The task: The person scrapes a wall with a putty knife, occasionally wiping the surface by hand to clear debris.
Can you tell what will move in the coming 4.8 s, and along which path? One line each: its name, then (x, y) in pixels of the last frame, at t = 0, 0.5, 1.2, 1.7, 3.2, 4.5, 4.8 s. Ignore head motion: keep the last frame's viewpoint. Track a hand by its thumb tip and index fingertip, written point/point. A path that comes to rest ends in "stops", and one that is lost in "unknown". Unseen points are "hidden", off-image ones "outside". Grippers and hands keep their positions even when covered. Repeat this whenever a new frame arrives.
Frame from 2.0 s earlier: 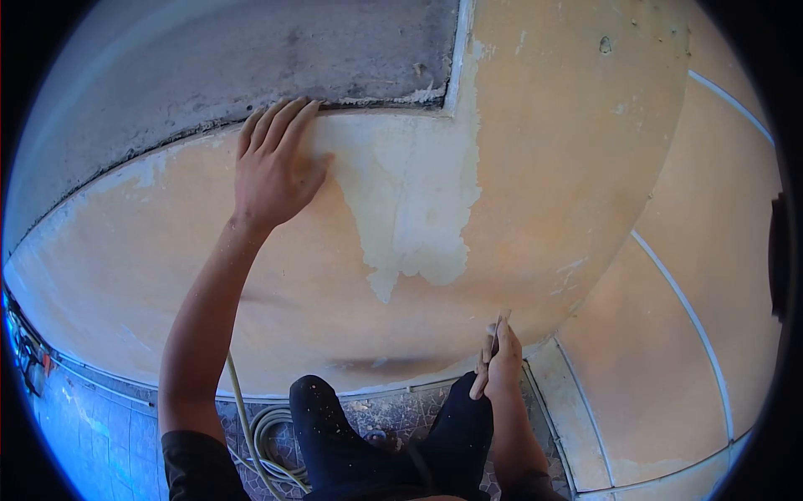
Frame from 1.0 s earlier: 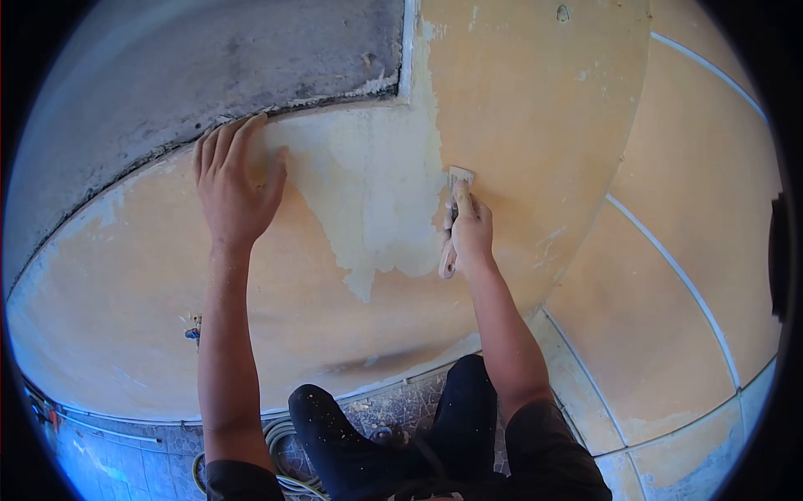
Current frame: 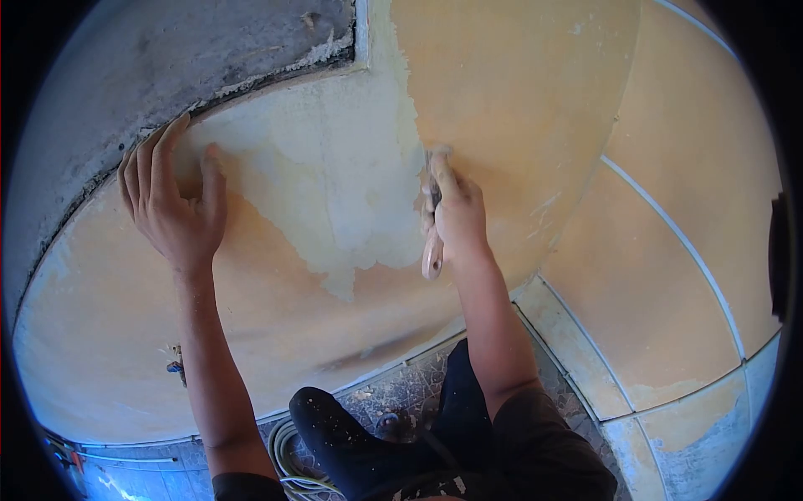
putty knife with pale handle: (433, 210) (437, 185) (437, 197) (441, 180) (438, 124) (434, 148) (433, 142)
right hand: (438, 156)/(426, 188) (442, 129)/(429, 166) (439, 146)/(433, 179) (436, 123)/(435, 157) (427, 64)/(430, 96) (422, 79)/(424, 112) (418, 84)/(423, 116)

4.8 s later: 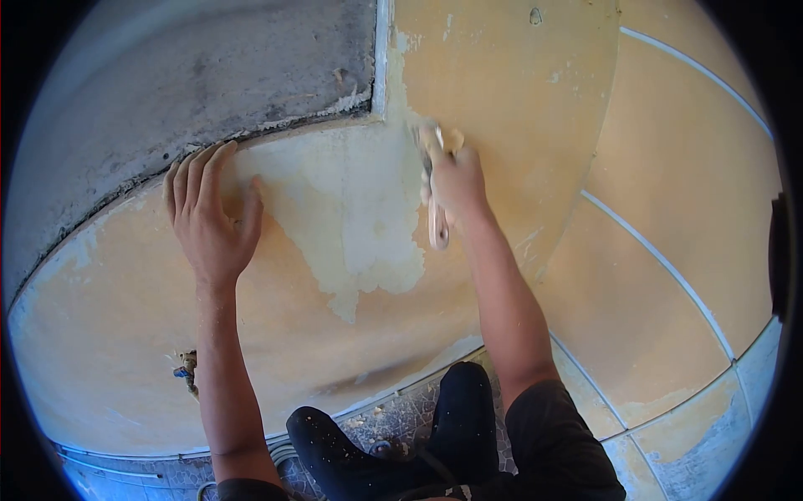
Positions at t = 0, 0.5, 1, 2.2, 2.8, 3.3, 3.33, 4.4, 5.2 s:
putty knife with pale handle: (432, 183) (436, 304) (420, 303) (422, 296) (421, 295) (421, 289) (421, 292) stops
right hand: (422, 135)/(424, 161) (427, 275)/(429, 288) (426, 269)/(420, 290) (426, 262)/(420, 285) (423, 260)/(415, 281) (425, 253)/(417, 275) stops

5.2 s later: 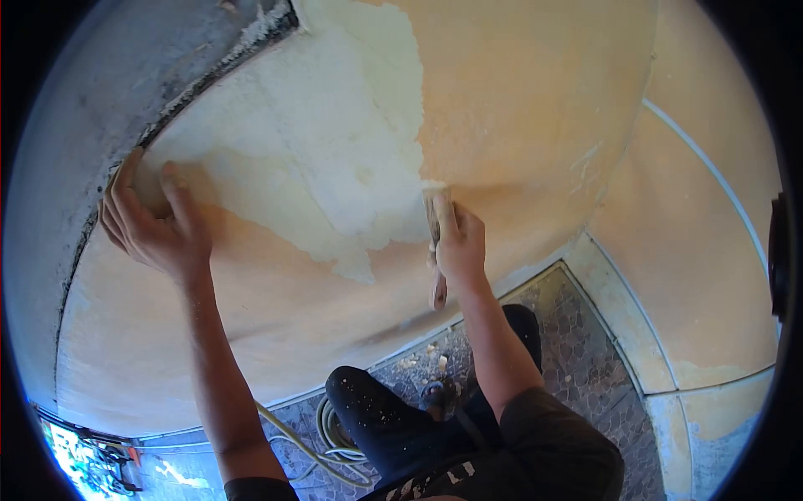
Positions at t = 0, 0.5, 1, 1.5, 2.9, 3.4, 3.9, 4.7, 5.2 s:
putty knife with pale handle: (435, 244) (439, 223) (438, 238) (444, 230) (445, 211) (445, 209) (450, 261) (444, 377) (441, 374)
left hand: (168, 160)/(140, 149) (167, 167)/(139, 150) (162, 174)/(127, 164) (164, 170)/(128, 160) (162, 176)/(130, 164) (161, 179)/(128, 166) (165, 168)/(135, 149) (442, 225)/(451, 171) (381, 271)/(380, 231)
right hand: (439, 189)/(433, 221) (441, 171)/(429, 202) (442, 175)/(429, 203) (444, 172)/(433, 201) (445, 148)/(431, 174) (438, 144)/(432, 175) (443, 206)/(444, 244) (426, 362)/(436, 350) (428, 362)/(452, 342)

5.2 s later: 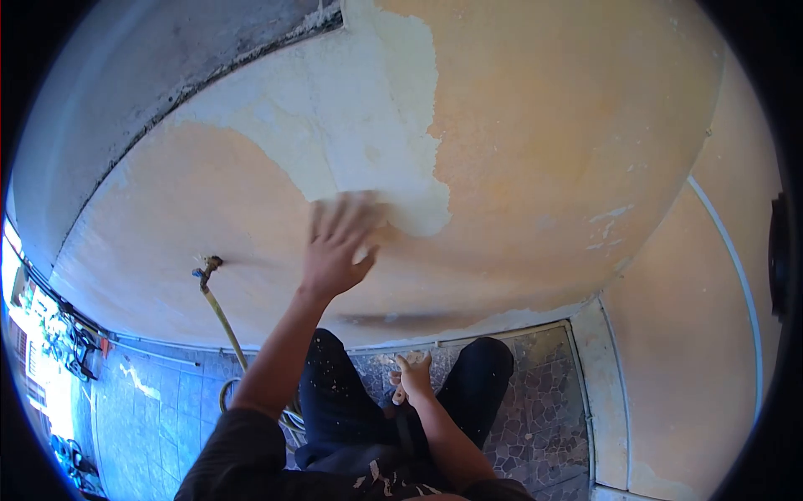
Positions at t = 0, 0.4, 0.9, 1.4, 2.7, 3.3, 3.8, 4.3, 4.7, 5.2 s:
putty knife with pale handle: (404, 376) (401, 377) (417, 379) (411, 375) (443, 206) (444, 206) (442, 198) (437, 191) (433, 195) (431, 196)
left hand: (374, 250)/(382, 212) (303, 275)/(289, 245) (317, 293)/(304, 257) (279, 289)/(263, 255) (223, 98)/(198, 87) (224, 98)/(198, 85) (225, 99)/(200, 85) (228, 95)/(207, 79) stops
right hand: (396, 359)/(427, 351) (393, 365)/(420, 351) (415, 356)/(432, 353) (408, 354)/(406, 354) (453, 160)/(446, 191) (455, 154)/(444, 183) (450, 151)/(445, 184) (445, 144)/(436, 174) (443, 147)/(435, 182) (441, 149)/(433, 185)

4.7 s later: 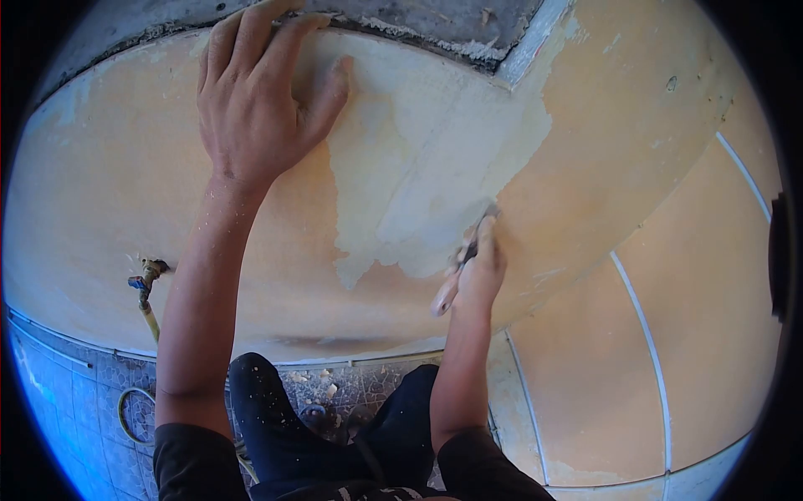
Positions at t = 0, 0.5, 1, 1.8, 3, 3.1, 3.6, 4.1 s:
putty knife with pale handle: (468, 254) (464, 254) (469, 256) (478, 256) (481, 251) (493, 235) (493, 237) (515, 215)
right hand: (492, 217)/(470, 242) (487, 217)/(466, 244) (499, 216)/(477, 233) (502, 214)/(483, 240) (508, 203)/(488, 229) (518, 192)/(496, 216) (521, 189)/(502, 215) (537, 170)/(519, 190)

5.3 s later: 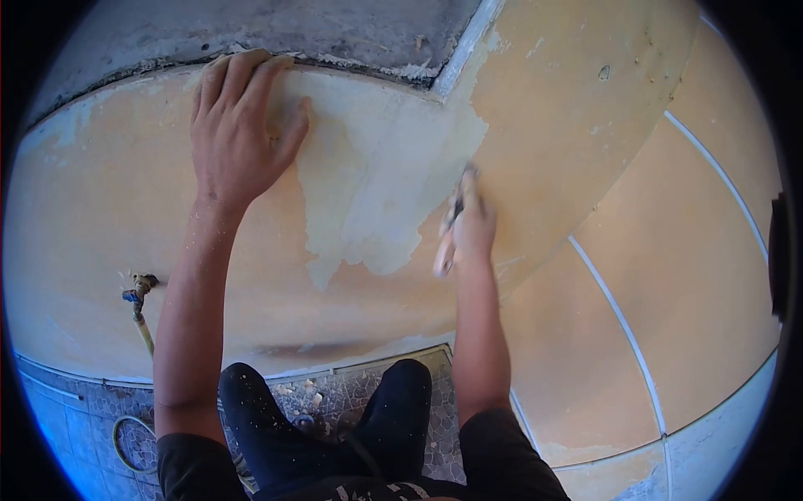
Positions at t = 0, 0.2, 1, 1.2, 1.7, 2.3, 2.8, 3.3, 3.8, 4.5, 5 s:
putty knife with pale handle: (454, 218) (445, 235) (364, 310) (338, 387) (325, 393) (321, 389) (319, 388) (320, 389) (322, 390) (326, 394) (328, 393)
left hand: (292, 97)/(286, 58) (298, 100)/(286, 60) (291, 100)/(288, 61) (296, 107)/(295, 65) (344, 242)/(347, 197) (340, 242)/(369, 211) (297, 196)/(286, 138) (299, 314)/(317, 279) (291, 221)/(313, 169) (277, 113)/(273, 61) (274, 117)/(268, 64)
right hand: (471, 172)/(457, 198) (458, 191)/(445, 219) (362, 292)/(361, 310) (326, 367)/(326, 375) (314, 381)/(323, 380) (309, 380)/(323, 368) (308, 376)/(320, 369) (309, 378)/(321, 371) (309, 379)/(322, 372) (311, 386)/(323, 379) (314, 389)/(332, 375)

